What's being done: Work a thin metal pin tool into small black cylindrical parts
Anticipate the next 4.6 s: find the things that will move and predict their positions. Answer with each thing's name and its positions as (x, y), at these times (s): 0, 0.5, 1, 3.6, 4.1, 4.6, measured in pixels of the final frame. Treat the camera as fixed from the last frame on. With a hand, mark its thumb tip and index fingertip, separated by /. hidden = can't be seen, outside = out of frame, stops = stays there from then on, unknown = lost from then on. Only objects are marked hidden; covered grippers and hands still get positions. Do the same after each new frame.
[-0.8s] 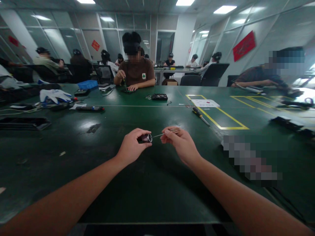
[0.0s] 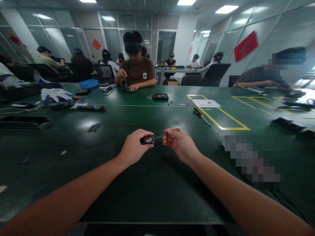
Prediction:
small black cylinder with silver rim: (149, 140) (147, 138) (147, 141) hidden hidden (52, 127)
thin metal pin tool with amber handle: (166, 134) (166, 137) (168, 134) (170, 133) (170, 133) (171, 129)
right hand: (166, 129)/(166, 131) (163, 136)/(162, 137) (167, 132)/(165, 134) (167, 131)/(165, 133) (167, 131)/(165, 133) (169, 129)/(167, 128)

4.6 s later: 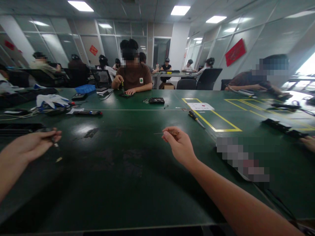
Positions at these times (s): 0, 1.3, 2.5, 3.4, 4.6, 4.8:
small black cylinder with silver rim: (48, 134) (148, 143) (146, 143) stops
thin metal pin tool with amber handle: (166, 133) (163, 146) (161, 145) (163, 145) (163, 139) (161, 144)
left hand: (65, 130)/(68, 128) (151, 148)/(152, 138) (150, 148)/(150, 138) (149, 146)/(150, 135) stops
right hand: (164, 133)/(162, 132) (159, 147)/(158, 147) (157, 148)/(154, 147) (159, 147)/(156, 147) (159, 139)/(156, 141) (156, 145)/(153, 145)

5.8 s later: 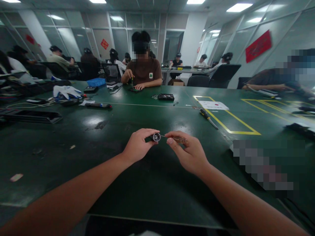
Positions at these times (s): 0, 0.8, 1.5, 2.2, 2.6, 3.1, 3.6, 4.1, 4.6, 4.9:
thin metal pin tool with amber handle: (173, 139) (167, 148) (171, 139) (170, 143) (171, 138) (166, 147) (170, 139) (172, 133) (168, 145) (169, 141)
right hand: (168, 139)/(164, 137) (163, 150)/(157, 147) (167, 140)/(163, 140) (166, 144)/(162, 144) (168, 137)/(164, 137) (162, 149)/(156, 147) (166, 140)/(161, 139) (171, 131)/(166, 133) (163, 147)/(157, 144) (166, 143)/(160, 141)

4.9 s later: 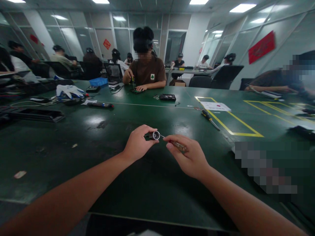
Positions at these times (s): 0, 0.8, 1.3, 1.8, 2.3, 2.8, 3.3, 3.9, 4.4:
thin metal pin tool with amber handle: (172, 142) (174, 140) (174, 140) (179, 134) (177, 135) stops
right hand: (169, 145)/(163, 142) (169, 140)/(165, 141) (172, 136)/(167, 135) (182, 128)/(179, 133) (178, 130)/(176, 134) (179, 127)/(178, 133) (180, 130)/(177, 134) (178, 133)/(176, 136) (179, 129)/(177, 132)

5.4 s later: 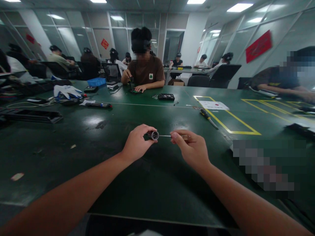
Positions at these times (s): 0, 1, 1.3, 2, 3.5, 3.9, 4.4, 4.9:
left hand: (156, 139)/(157, 132) (154, 138)/(155, 130) (154, 138)/(155, 130) (154, 139)/(154, 130) (153, 137)/(152, 130) (153, 137)/(152, 129) (151, 134)/(151, 128) (152, 136)/(153, 129)
right hand: (172, 133)/(171, 135) (176, 127)/(173, 132) (172, 132)/(171, 136) (171, 136)/(169, 134) (172, 132)/(170, 133) (175, 128)/(173, 131) (177, 128)/(174, 130) (171, 134)/(168, 133)

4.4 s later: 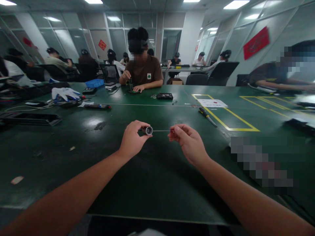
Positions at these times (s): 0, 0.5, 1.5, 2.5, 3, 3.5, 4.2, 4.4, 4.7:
thin metal pin tool with amber handle: (172, 130) (169, 134) (173, 131) (168, 137) (170, 132) (170, 133) (170, 133) (167, 136) (165, 139)
right hand: (175, 127)/(172, 129) (169, 133)/(166, 132) (175, 127)/(173, 129) (167, 140)/(164, 138) (171, 129)/(169, 131) (170, 132)/(168, 132) (171, 133)/(168, 133) (168, 138)/(165, 137) (165, 142)/(161, 141)

